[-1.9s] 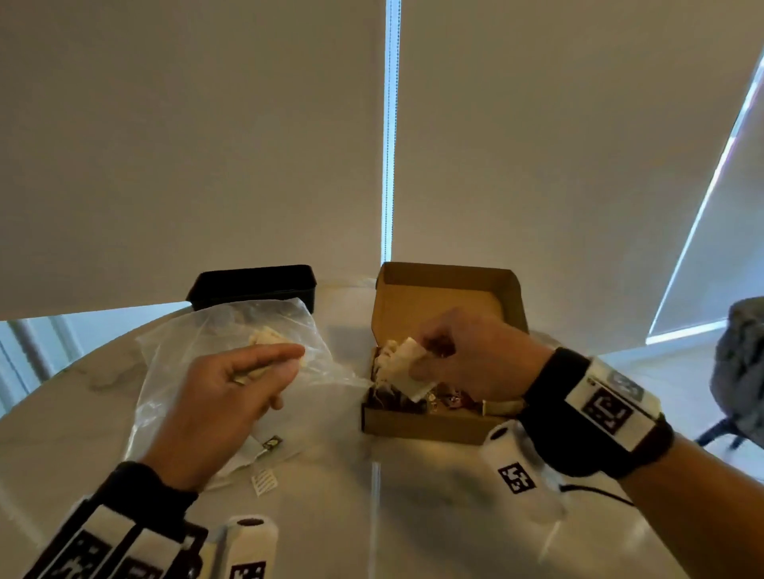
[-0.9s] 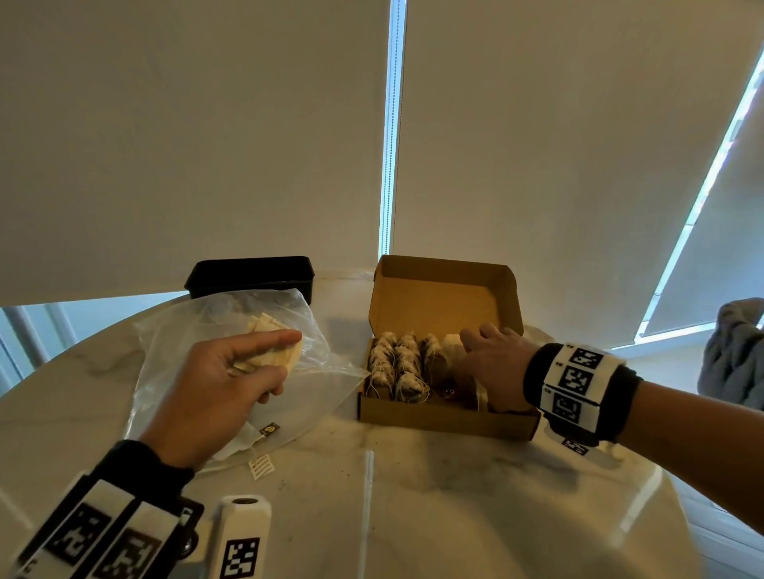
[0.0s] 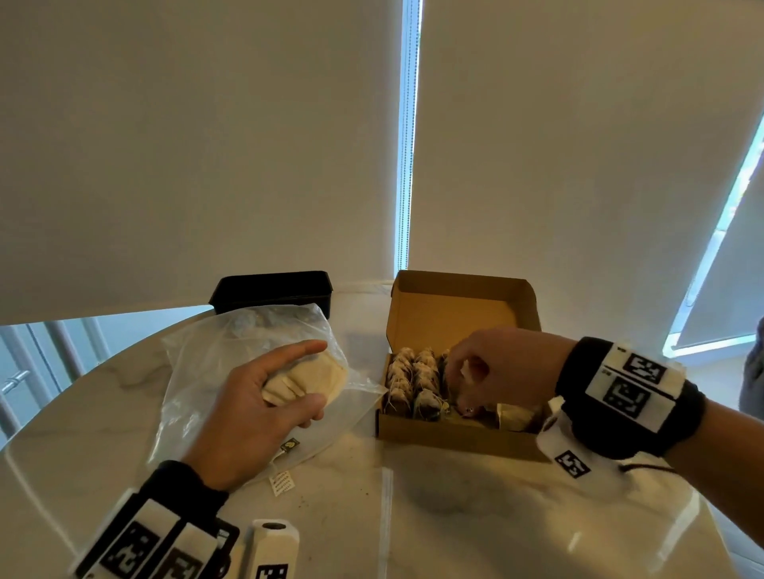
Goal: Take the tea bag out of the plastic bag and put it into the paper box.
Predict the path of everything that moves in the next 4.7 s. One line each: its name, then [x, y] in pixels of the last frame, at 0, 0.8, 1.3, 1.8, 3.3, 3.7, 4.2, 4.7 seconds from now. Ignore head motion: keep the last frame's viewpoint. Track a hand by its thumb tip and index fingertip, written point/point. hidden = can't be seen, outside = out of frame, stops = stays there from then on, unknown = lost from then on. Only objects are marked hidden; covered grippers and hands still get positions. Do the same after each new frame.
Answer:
white tea bag: [313, 377] [339, 388] [504, 378] [505, 405] [510, 412] [510, 394] [513, 417] hidden
white tea bag: hidden [288, 409] [292, 409] [301, 414] [308, 405] [309, 404] [304, 395] [298, 363]
left hand: [325, 397]/[331, 343] [324, 381]/[329, 381] [314, 378]/[321, 371] [319, 386]/[330, 377] [308, 400]/[336, 371] [305, 408]/[336, 373] [306, 393]/[328, 366] [314, 380]/[311, 330]
right hand: [448, 397]/[443, 386] [337, 382]/[343, 379] [493, 368]/[498, 376] [508, 414]/[473, 393] [499, 419]/[485, 410] [488, 403]/[471, 377] [495, 389]/[480, 410] [309, 372]/[321, 383]

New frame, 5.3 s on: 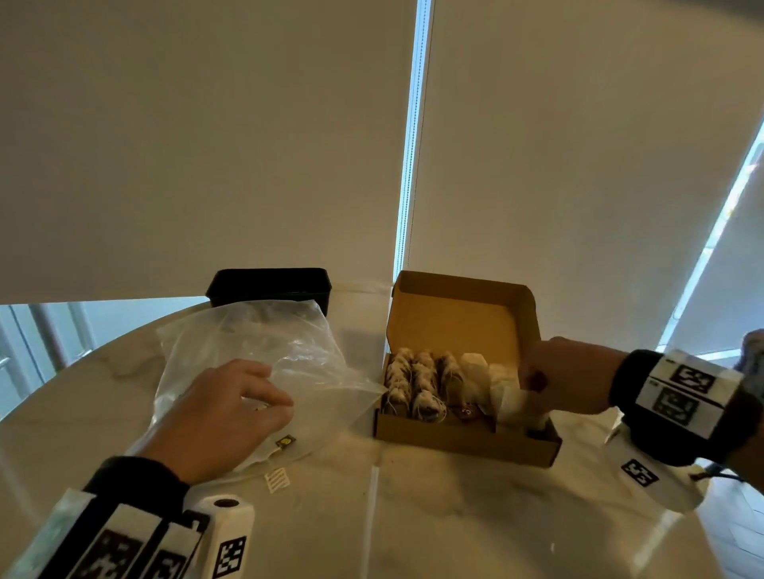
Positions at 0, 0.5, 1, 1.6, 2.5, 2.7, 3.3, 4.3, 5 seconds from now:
clear plastic bag: [263, 356] [257, 353] [261, 354] [262, 354] [241, 374] [243, 368] [239, 353] [281, 349] [281, 349]
white tea bag: hidden hidden hidden hidden [227, 391] [227, 391] hidden [287, 397] [247, 367]
left hand: [291, 407]/[295, 405] [269, 397]/[289, 366] [271, 396]/[291, 365] [275, 400]/[292, 367] [208, 383]/[246, 348] [198, 402]/[229, 324] [198, 403]/[229, 316] [305, 377]/[319, 355] [250, 340]/[259, 311]
right hand: [517, 395]/[528, 399] [509, 426]/[487, 402] [494, 424]/[477, 415] [502, 421]/[470, 393] [332, 389]/[312, 338] [317, 384]/[302, 336] [231, 408]/[228, 413] [291, 406]/[307, 353] [324, 426]/[325, 443]

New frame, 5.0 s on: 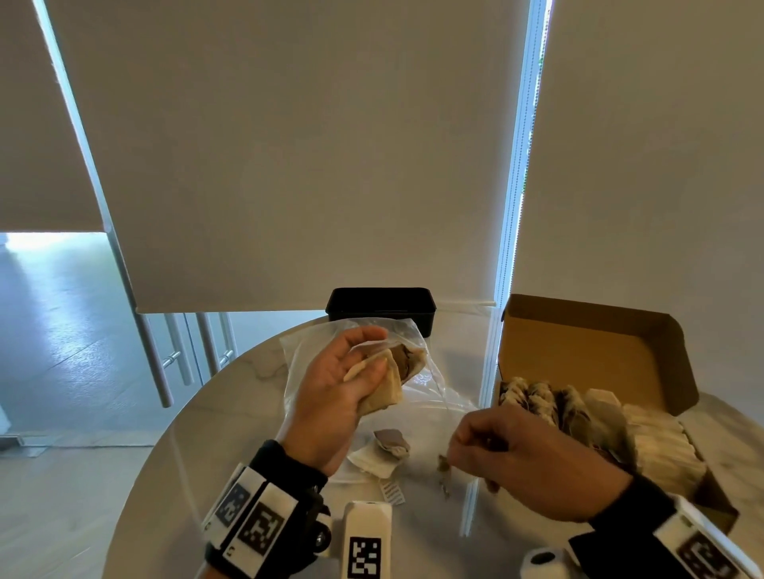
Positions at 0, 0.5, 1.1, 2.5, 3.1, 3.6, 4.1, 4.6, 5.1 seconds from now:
white tea bag: [378, 384] [370, 374] [403, 399] [394, 396] [393, 398] [397, 402] [407, 403] [453, 421] [672, 452]
brown tea bag with string: [407, 361] [397, 349] [433, 376] [593, 429] [589, 437] stops
brown tea bag with string: [392, 443] [420, 445] [460, 487] [479, 534] stops
left hand: [382, 360]/[388, 333] [368, 352]/[375, 329] [411, 380]/[411, 356] [402, 376]/[403, 346] [396, 379]/[399, 352] [399, 385]/[403, 357] [411, 387]/[412, 362] [427, 395]/[425, 365] [417, 407]/[410, 396]
right hand: [445, 450]/[446, 467] [483, 438]/[494, 442] [481, 387]/[467, 380] [598, 406]/[598, 410] [575, 415]/[573, 419] [570, 425]/[566, 405] [567, 381]/[562, 364] [445, 431]/[432, 394] [658, 433]/[667, 445]

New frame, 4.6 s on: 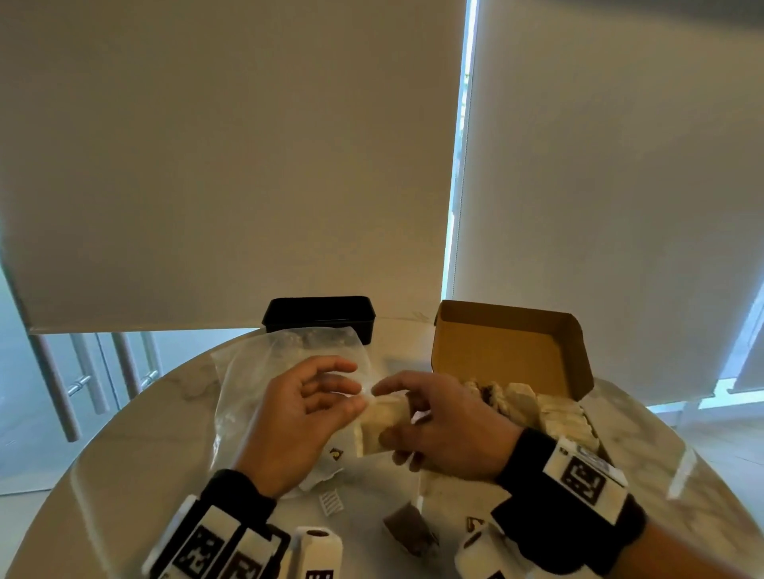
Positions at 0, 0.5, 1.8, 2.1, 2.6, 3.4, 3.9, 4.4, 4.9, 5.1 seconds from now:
clear plastic bag: [275, 370] [275, 370] [317, 402] [318, 405] [309, 383] stops
white tea bag: [383, 424] [571, 433] [566, 457] [566, 457] hidden hidden hidden hidden hidden hidden
brown tea bag with string: [409, 528] [409, 528] [409, 528] [406, 523] [376, 438] [328, 375] [353, 397] [498, 419] [505, 430] [505, 430]
left hand: [360, 402]/[357, 372] [350, 414]/[344, 403] [288, 425]/[338, 382] [291, 425]/[339, 380] [376, 419]/[387, 405] [320, 372]/[312, 362] [350, 399]/[334, 397] [354, 433]/[354, 430] [304, 433]/[341, 437] [301, 429]/[334, 442]
right hand: [377, 435]/[366, 400] [561, 418]/[567, 428] [492, 428]/[476, 420] [401, 556]/[427, 524] [355, 451]/[376, 448] [418, 477]/[420, 491] [368, 390]/[370, 389] [489, 403]/[484, 395] [503, 413]/[492, 416] [508, 412]/[494, 416]

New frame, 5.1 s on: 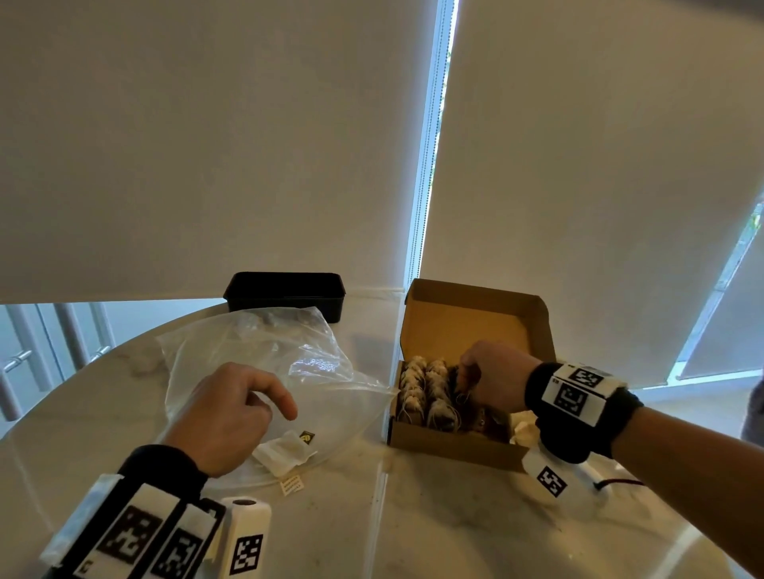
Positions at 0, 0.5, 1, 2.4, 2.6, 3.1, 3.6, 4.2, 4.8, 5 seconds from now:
clear plastic bag: [272, 361] [279, 374] [282, 368] [218, 355] [218, 355] [218, 355] [218, 355] [291, 392] [283, 388] [281, 388]
white tea bag with string: [284, 454] [284, 454] [284, 454] [340, 383] [330, 370] [337, 396] [492, 391] [517, 413] [498, 407] hidden
left hand: [260, 407]/[294, 420] [254, 398]/[302, 369] [245, 405]/[294, 338] [329, 376]/[338, 378] [317, 365]/[327, 364] [339, 402]/[334, 337] [304, 403]/[298, 406] [257, 405]/[300, 358] [239, 395]/[281, 338] [235, 394]/[276, 332]
right hand: [473, 390]/[459, 394] [479, 393]/[463, 367] [308, 465]/[289, 424] [317, 467]/[318, 476] [343, 472]/[341, 486] [338, 387]/[343, 385] [495, 377]/[498, 380] [526, 429]/[522, 422] [520, 429]/[494, 434] [483, 428]/[462, 419]

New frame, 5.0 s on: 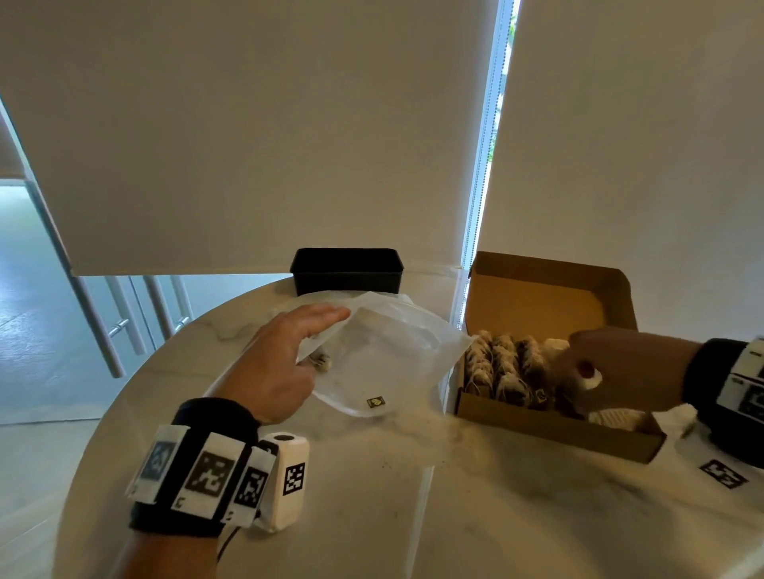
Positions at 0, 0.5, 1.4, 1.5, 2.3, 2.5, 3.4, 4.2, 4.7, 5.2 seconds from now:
clear plastic bag: [370, 350] [362, 347] [378, 343] [377, 342] [362, 346] [370, 345] [348, 331] stops
brown tea bag with string: [318, 361] [318, 361] [318, 361] [318, 361] [356, 377] [414, 384] [470, 367] [464, 365] [566, 377] [548, 392]
left hand: [317, 357]/[352, 300] [317, 354]/[343, 292] [323, 357]/[350, 293] [323, 356]/[350, 292] [321, 364]/[352, 300] [350, 365]/[370, 312] [503, 396]/[456, 355] [506, 389]/[442, 356] [414, 372]/[406, 364] [349, 355]/[390, 347]
right hand: [561, 403]/[536, 393] [379, 410]/[375, 400] [387, 400]/[366, 398] [387, 400]/[371, 398] [400, 324]/[387, 318] [411, 265]/[401, 254] [498, 337]/[498, 337] [460, 356]/[454, 352] [560, 353]/[557, 353] [536, 377]/[533, 375]

